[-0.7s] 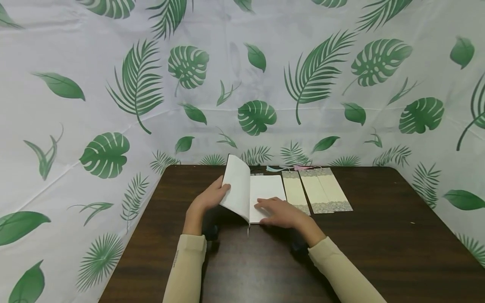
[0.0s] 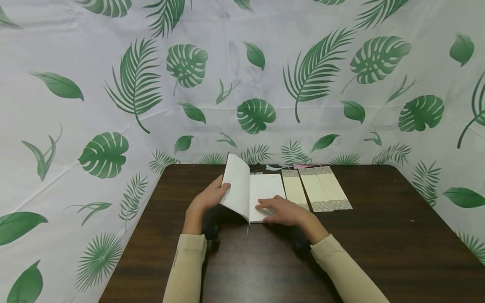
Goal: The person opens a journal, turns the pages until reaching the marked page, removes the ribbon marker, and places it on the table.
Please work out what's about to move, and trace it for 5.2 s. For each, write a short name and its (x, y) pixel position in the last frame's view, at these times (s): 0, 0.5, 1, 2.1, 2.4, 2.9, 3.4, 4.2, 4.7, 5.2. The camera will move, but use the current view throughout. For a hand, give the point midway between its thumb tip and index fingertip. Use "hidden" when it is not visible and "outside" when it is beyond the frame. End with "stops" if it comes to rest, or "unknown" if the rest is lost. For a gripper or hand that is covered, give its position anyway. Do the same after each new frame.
right hand: (262, 214) (267, 212) (273, 192) (246, 207) (251, 210) (262, 211) (263, 211) (271, 212) (269, 190) (257, 197)

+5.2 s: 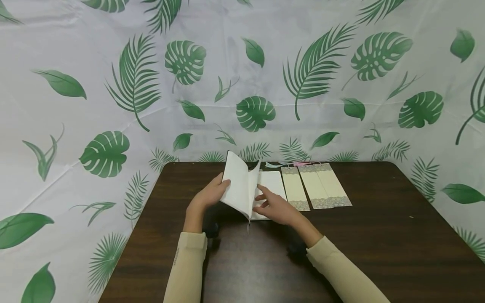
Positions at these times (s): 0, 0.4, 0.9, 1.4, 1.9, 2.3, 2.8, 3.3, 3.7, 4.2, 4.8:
right hand: (257, 195) (249, 205) (247, 207) (256, 210) (263, 208) (262, 209) (274, 212) (274, 207) (276, 184) (252, 202) (249, 206)

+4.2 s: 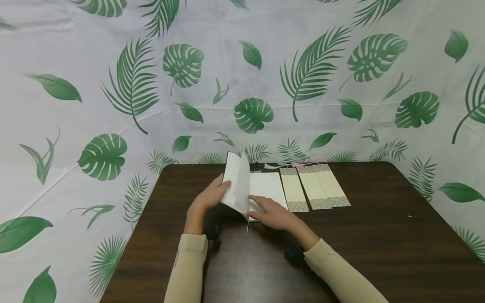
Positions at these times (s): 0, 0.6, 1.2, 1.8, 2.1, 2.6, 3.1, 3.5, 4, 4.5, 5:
right hand: (251, 203) (248, 208) (255, 212) (261, 209) (261, 211) (268, 214) (269, 206) (272, 185) (269, 188) (252, 202) (249, 208)

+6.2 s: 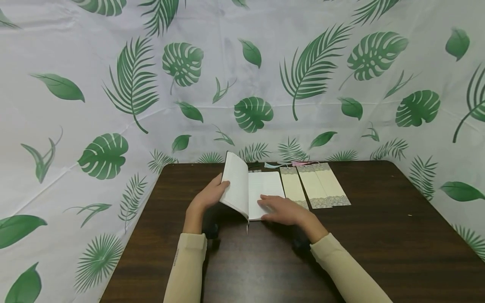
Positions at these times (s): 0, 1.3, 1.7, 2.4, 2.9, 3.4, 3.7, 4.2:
pale green bookmark with patterned ends: hidden (258, 196) (258, 196) (258, 196) (258, 196) (258, 196) (241, 193) (236, 192)
right hand: (262, 209) (271, 187) (264, 187) (247, 202) (247, 201) (268, 188) (269, 197) (263, 189)

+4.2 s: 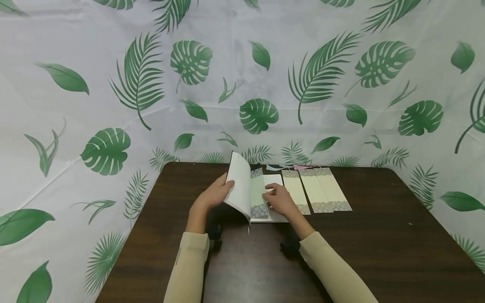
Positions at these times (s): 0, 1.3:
black journal with white pages: (255, 194) (273, 192)
pale green bookmark with patterned ends: (258, 193) (330, 173)
left hand: (236, 176) (267, 185)
right hand: (266, 191) (325, 178)

